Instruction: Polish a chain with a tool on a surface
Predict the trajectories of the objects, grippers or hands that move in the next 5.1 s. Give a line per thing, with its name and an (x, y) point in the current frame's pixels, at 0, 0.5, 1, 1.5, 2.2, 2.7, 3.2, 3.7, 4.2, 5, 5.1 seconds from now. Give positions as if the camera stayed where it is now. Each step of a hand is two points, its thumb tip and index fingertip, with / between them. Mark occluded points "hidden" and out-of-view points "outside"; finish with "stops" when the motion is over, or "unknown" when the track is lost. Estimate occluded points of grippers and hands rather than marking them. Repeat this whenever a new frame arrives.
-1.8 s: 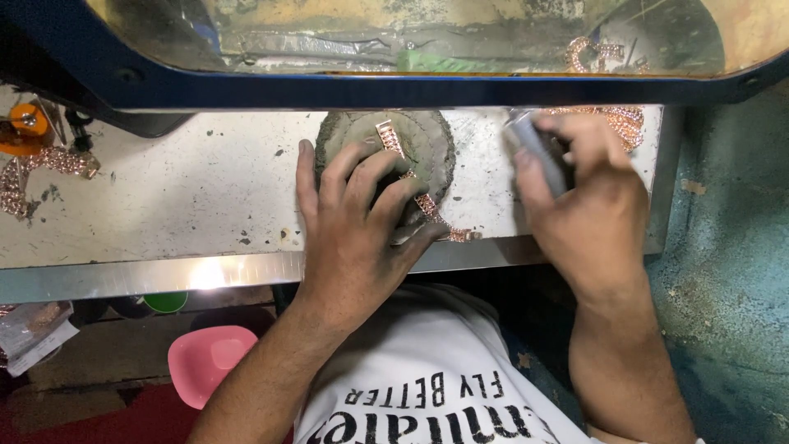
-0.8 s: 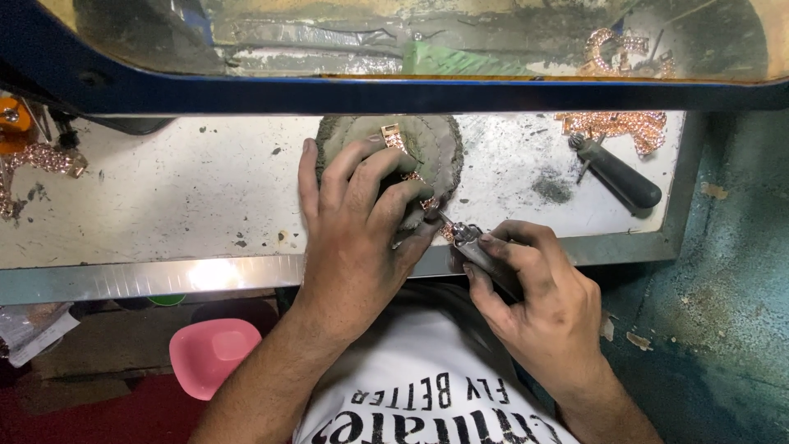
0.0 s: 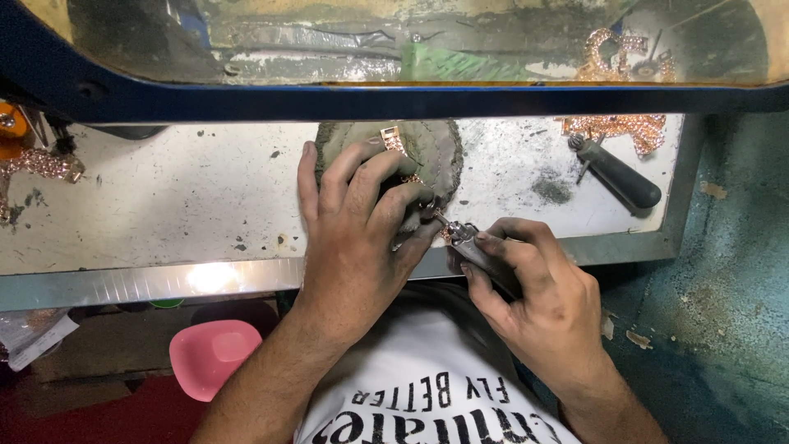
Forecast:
grey rotary polishing tool: (485, 259) (483, 259) (550, 170) (493, 259) (486, 259) (486, 257) (485, 259) (508, 247) (543, 225) (495, 262) (488, 263)
left hand: (439, 218)/(419, 190) (438, 220)/(420, 188) (443, 224)/(421, 190) (429, 221)/(423, 186) (435, 222)/(422, 185) (438, 221)/(420, 185) (436, 224)/(424, 184) (444, 223)/(419, 193) (441, 216)/(414, 191) (428, 223)/(418, 192) (423, 227)/(416, 191)
right hand: (467, 267)/(489, 240) (464, 265)/(488, 240) (538, 179)/(573, 144) (483, 272)/(510, 249) (473, 269)/(492, 245) (471, 267)/(493, 242) (470, 269)/(489, 240) (468, 265)/(502, 206) (540, 237)/(567, 200) (481, 274)/(513, 246) (472, 273)/(502, 248)

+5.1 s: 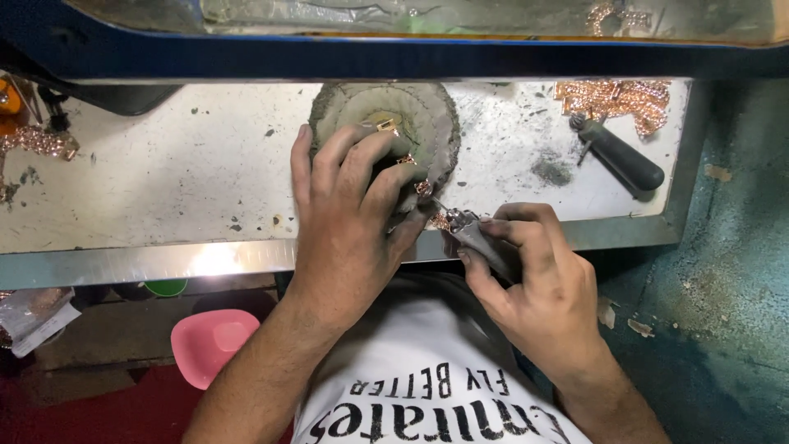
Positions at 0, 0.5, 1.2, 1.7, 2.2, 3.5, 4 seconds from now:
grey rotary polishing tool: (485, 244) (479, 243) (476, 240) (476, 241) (556, 135) (477, 245) (474, 241)
left hand: (419, 208)/(410, 169) (425, 206)/(409, 170) (430, 206)/(412, 168) (431, 209)/(411, 168) (436, 209)/(412, 174) (425, 209)/(411, 170) (431, 208)/(411, 169)
right hand: (468, 255)/(498, 228) (464, 254)/(492, 228) (460, 250)/(484, 224) (458, 250)/(483, 222) (522, 123)/(578, 112) (457, 253)/(487, 226) (453, 251)/(486, 219)

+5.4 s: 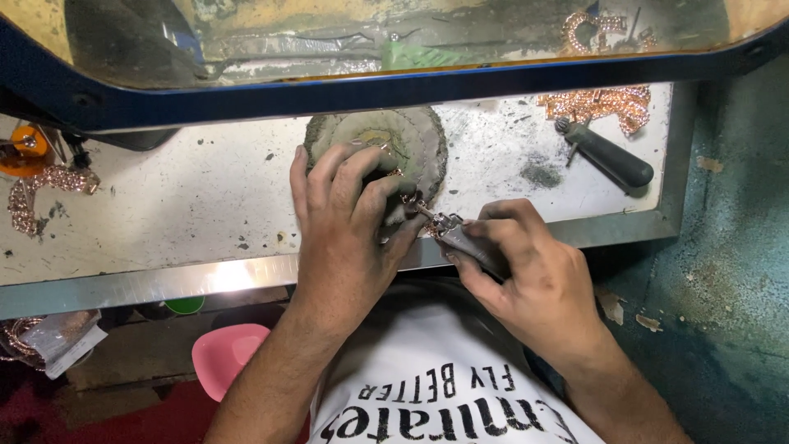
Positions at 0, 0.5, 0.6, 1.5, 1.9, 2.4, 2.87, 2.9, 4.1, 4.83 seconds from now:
grey rotary polishing tool: (470, 247) (501, 231) (530, 188) (480, 249) (473, 250) (472, 244) (471, 247) (471, 247) (513, 240) (496, 248)
left hand: (422, 219)/(402, 182) (424, 216)/(404, 185) (430, 219)/(405, 186) (414, 217)/(402, 183) (419, 218)/(401, 180) (420, 218)/(401, 179) (424, 215)/(402, 182) (424, 215)/(402, 182) (385, 195)/(389, 170) (384, 192)/(382, 169)
right hand: (449, 259)/(475, 227) (481, 245)/(507, 206) (506, 194)/(547, 167) (462, 260)/(490, 232) (457, 260)/(480, 231) (458, 254)/(484, 228) (456, 254)/(475, 229) (457, 253)/(476, 229) (479, 254)/(503, 195) (471, 259)/(487, 227)

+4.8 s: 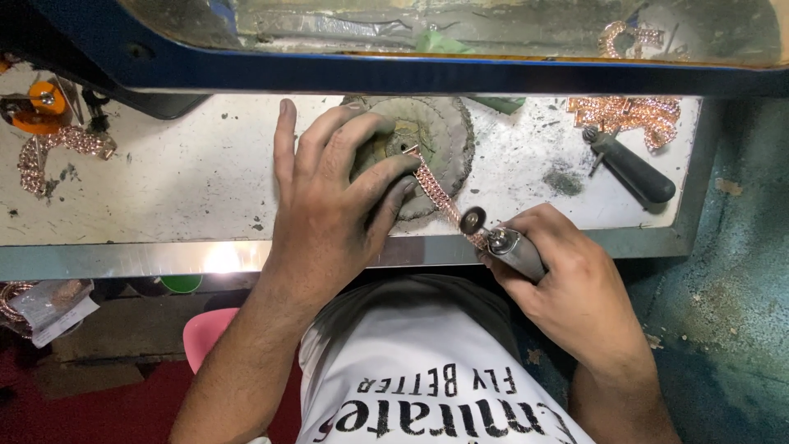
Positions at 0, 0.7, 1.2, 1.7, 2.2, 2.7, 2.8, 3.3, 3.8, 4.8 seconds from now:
grey rotary polishing tool: (514, 252) (522, 263) (538, 169) (553, 159) (495, 248) (487, 247) (485, 247) (485, 244) (484, 245) (537, 163)
left hand: (410, 184)/(413, 161) (456, 204)/(409, 161) (448, 208)/(427, 175) (451, 212)/(426, 171) (432, 220)/(425, 169) (443, 210)/(425, 169) (443, 215)/(427, 168) (443, 211)/(429, 168) (445, 211)/(431, 167) (451, 215)/(427, 176)
right hand: (487, 261)/(506, 230) (488, 283)/(527, 232) (519, 172)/(562, 149) (526, 160)/(573, 139) (473, 259)/(509, 233) (467, 254)/(499, 233) (465, 254)/(496, 230) (467, 253)/(495, 227) (467, 251)/(494, 226) (527, 165)/(557, 146)

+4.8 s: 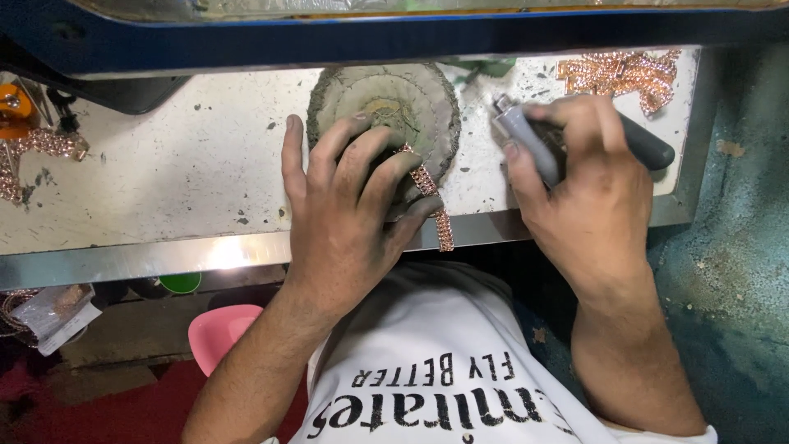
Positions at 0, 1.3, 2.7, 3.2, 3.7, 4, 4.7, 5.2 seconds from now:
grey rotary polishing tool: (525, 138) (479, 228) (477, 226) (476, 224) (529, 177) (573, 116) (479, 232) (477, 232)
right hand: (514, 141)/(545, 118) (463, 238)/(483, 208) (460, 238)/(479, 206) (460, 234)/(478, 204) (515, 186)/(544, 151) (566, 115)/(600, 94) (472, 242)/(489, 214) (468, 240)/(486, 218)

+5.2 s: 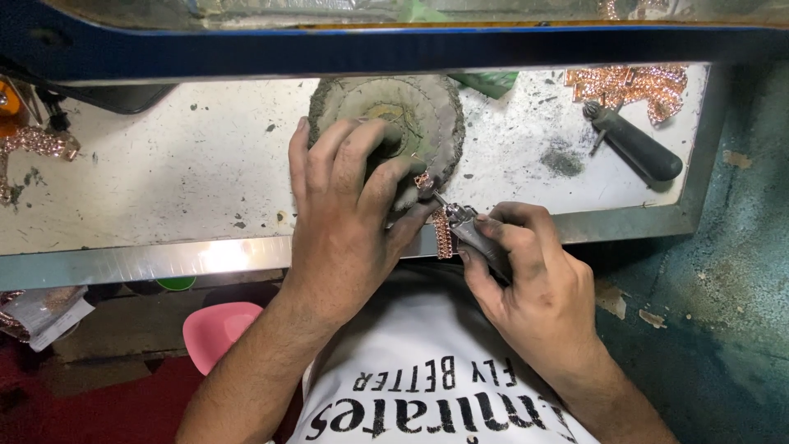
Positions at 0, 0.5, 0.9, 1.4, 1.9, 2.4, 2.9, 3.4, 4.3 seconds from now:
grey rotary polishing tool: (481, 241) (492, 233) (483, 233) (483, 233) (490, 236) (522, 214) (549, 176) (483, 236) (481, 233)
left hand: (432, 202)/(411, 163) (434, 203)/(411, 161) (438, 202)/(412, 160) (437, 204)/(411, 159) (427, 209)/(412, 162) (439, 207)/(415, 168) (447, 210)/(413, 168) (437, 201)/(410, 161) (436, 202)/(410, 158)
right hand: (471, 248)/(491, 226) (474, 244)/(503, 216) (468, 244)/(489, 216) (467, 243)/(488, 216) (474, 248)/(504, 220) (501, 222)/(530, 185) (529, 183)/(570, 151) (468, 246)/(492, 214) (464, 242)/(488, 211)

